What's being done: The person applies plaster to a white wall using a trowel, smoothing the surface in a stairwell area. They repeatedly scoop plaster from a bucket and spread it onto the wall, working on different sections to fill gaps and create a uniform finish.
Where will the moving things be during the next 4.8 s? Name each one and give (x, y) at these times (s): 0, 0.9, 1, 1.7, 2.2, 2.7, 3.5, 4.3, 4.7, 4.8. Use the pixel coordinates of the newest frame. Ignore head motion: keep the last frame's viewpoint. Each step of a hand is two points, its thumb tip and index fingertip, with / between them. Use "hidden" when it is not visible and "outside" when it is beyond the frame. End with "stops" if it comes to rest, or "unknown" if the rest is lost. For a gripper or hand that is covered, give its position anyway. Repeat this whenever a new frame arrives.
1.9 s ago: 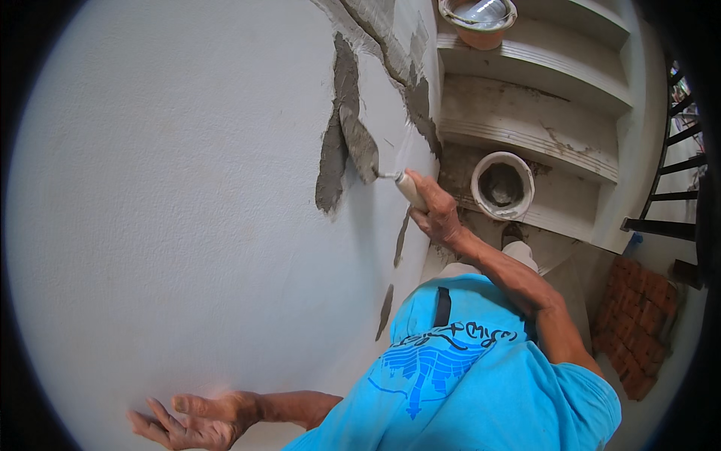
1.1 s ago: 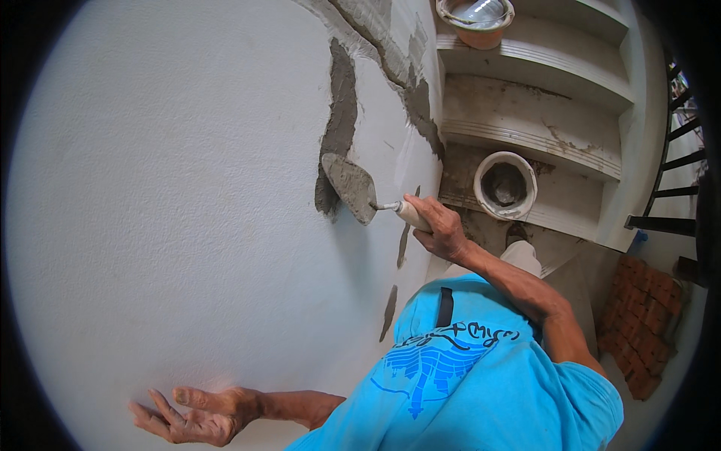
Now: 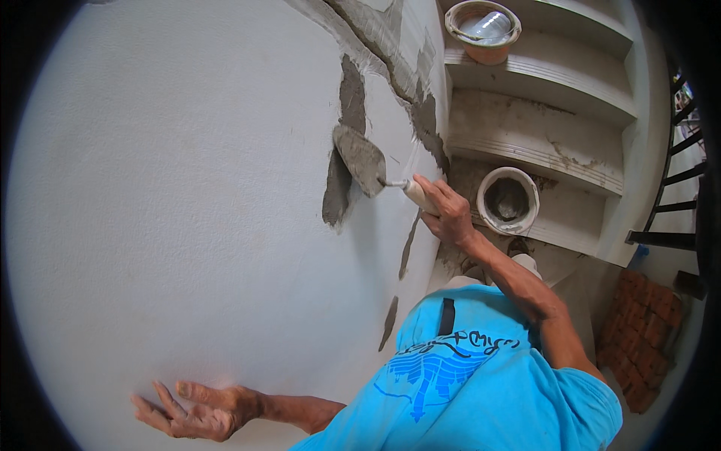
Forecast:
pointed trowel with pale handle: (381, 178) (381, 122) (381, 130) (385, 162) (380, 180) (378, 185) (379, 192) (372, 227) (378, 210) (372, 212)
right hand: (429, 208)/(416, 172) (429, 168)/(419, 127) (430, 171)/(416, 131) (441, 190)/(421, 152) (436, 200)/(416, 168) (431, 211)/(413, 176) (430, 225)/(413, 191) (422, 244)/(407, 219) (422, 235)/(418, 217) (417, 235)/(413, 218)

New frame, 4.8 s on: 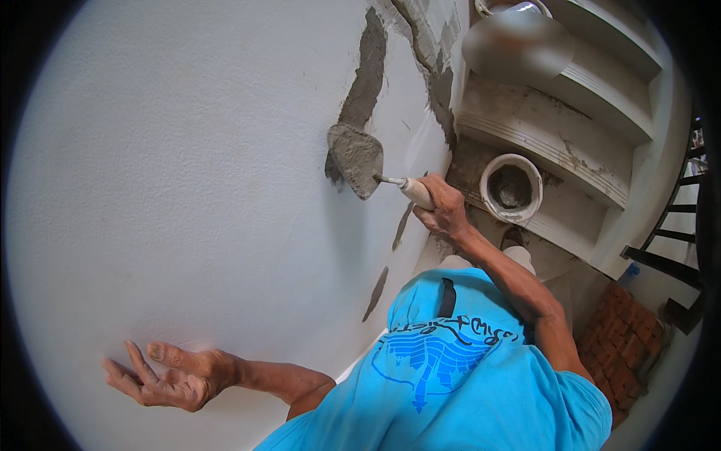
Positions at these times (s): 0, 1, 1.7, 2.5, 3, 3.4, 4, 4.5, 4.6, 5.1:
pointed trowel with pale handle: (375, 176) (388, 214) (383, 192) (390, 130) (392, 170) (382, 137) (380, 141) (384, 136) (377, 144) (379, 134)
left hand: (147, 346)/(139, 340) (145, 346)/(134, 344) (142, 344)/(134, 336) (142, 344)/(124, 344) (143, 347)/(125, 345) (143, 347)/(128, 344) (144, 343)/(128, 342) stops
right hand: (419, 206)/(418, 188) (430, 225)/(428, 215) (427, 217)/(425, 207) (421, 178)/(425, 162) (430, 204)/(433, 187) (417, 182)/(421, 166) (420, 185)/(422, 169) (421, 183)/(423, 165) (418, 185)/(420, 169) (418, 179)/(421, 163)

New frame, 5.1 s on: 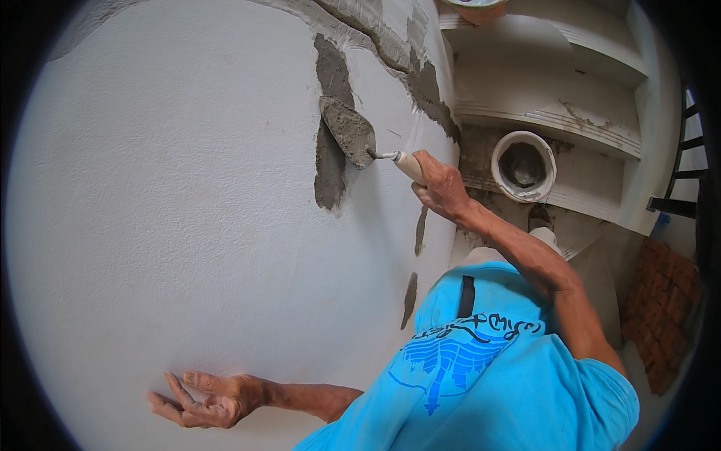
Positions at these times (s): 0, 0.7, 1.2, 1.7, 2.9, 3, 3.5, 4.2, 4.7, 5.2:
pointed trowel with pale handle: (371, 149) (367, 137) (384, 109) (396, 142) (388, 110) (378, 97) (383, 99) (389, 132) (388, 133) (388, 138)
right hand: (419, 184)/(417, 168) (421, 171)/(417, 154) (429, 147)/(429, 130) (442, 168)/(440, 152) (435, 146)/(431, 126) (427, 136)/(424, 115) (431, 139)/(426, 117) (433, 158)/(427, 139) (429, 161)/(424, 143) (430, 167)/(426, 150)

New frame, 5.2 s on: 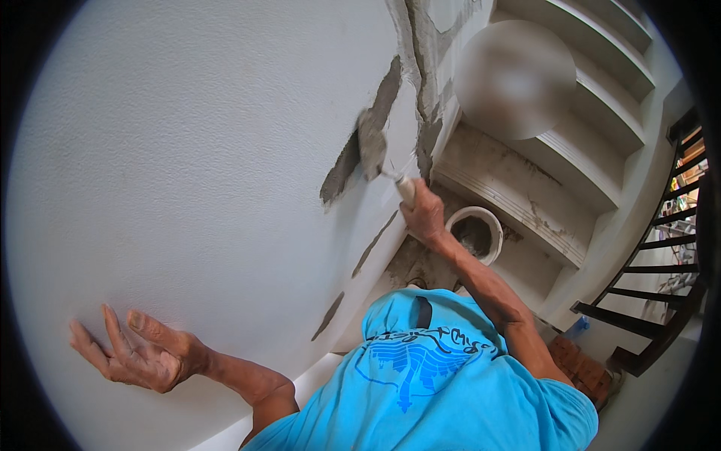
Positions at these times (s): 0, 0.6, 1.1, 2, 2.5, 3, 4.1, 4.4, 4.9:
pointed trowel with pale handle: (382, 166) (385, 155) (389, 181) (370, 224) (477, 256) (478, 260) (462, 246) (461, 247) (466, 249)
left hand: (123, 312)/(107, 303) (119, 316)/(106, 307) (122, 314)/(110, 307) (118, 300)/(108, 298) (133, 330)/(123, 316) (164, 243)/(153, 230) (195, 201)/(78, 185) (208, 193)/(91, 166) (183, 210)/(67, 187)
right hand: (405, 206)/(409, 190) (403, 197)/(409, 182) (407, 218)/(413, 203) (402, 249)/(404, 234) (481, 286)/(488, 275) (489, 278)/(493, 271) (470, 255)/(473, 255) (466, 257)/(470, 255) (478, 264)/(476, 261)

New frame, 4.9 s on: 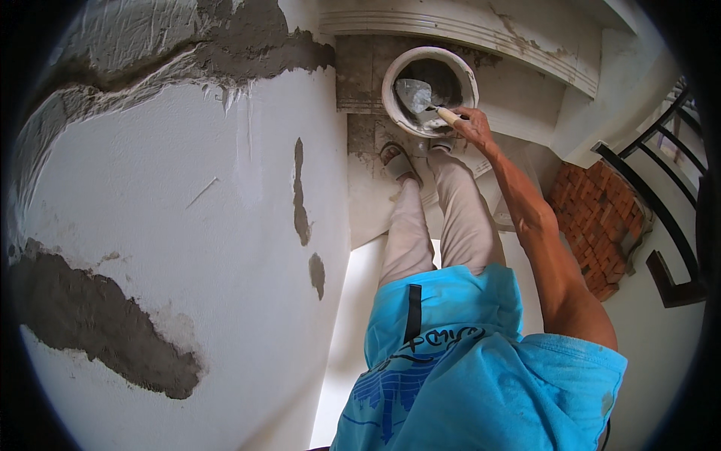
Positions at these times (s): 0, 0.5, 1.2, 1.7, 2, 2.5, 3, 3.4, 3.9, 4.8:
pointed trowel with pale handle: (428, 105) (396, 123) (327, 92) (313, 95) (295, 103) (285, 124) (289, 105) (284, 119) (297, 110) (296, 109)
right hand: (454, 122)/(449, 113) (442, 158)/(426, 140) (365, 143)/(360, 112) (350, 144)/(347, 114) (337, 152)/(336, 116) (319, 184)/(317, 143) (331, 157)/(330, 120) (331, 176)/(324, 136) (335, 162)/(334, 127) (328, 166)/(329, 128)

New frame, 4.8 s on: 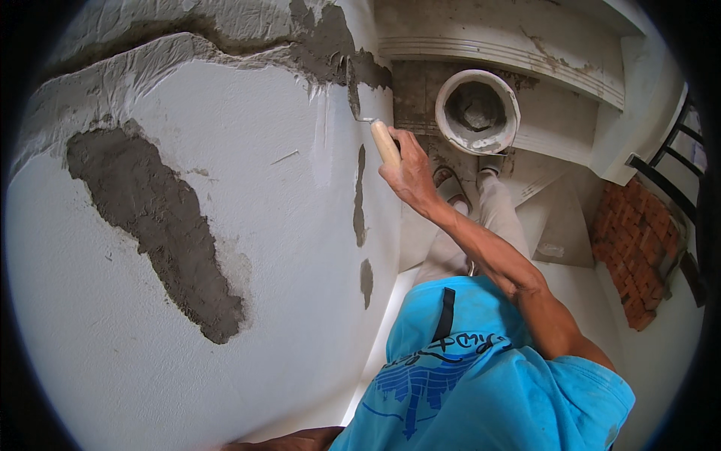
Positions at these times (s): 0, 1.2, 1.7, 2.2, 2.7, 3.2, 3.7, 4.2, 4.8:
pointed trowel with pale handle: (363, 114) (351, 121) (370, 115) (356, 114) (363, 134) (360, 106) (365, 116) (357, 114) (357, 123)
right hand: (388, 166)/(391, 132) (387, 172)/(385, 135) (400, 163)/(401, 131) (377, 166)/(381, 131) (392, 182)/(392, 146) (387, 160)/(388, 123) (387, 164)/(390, 131) (377, 163)/(382, 129) (388, 175)/(389, 138)

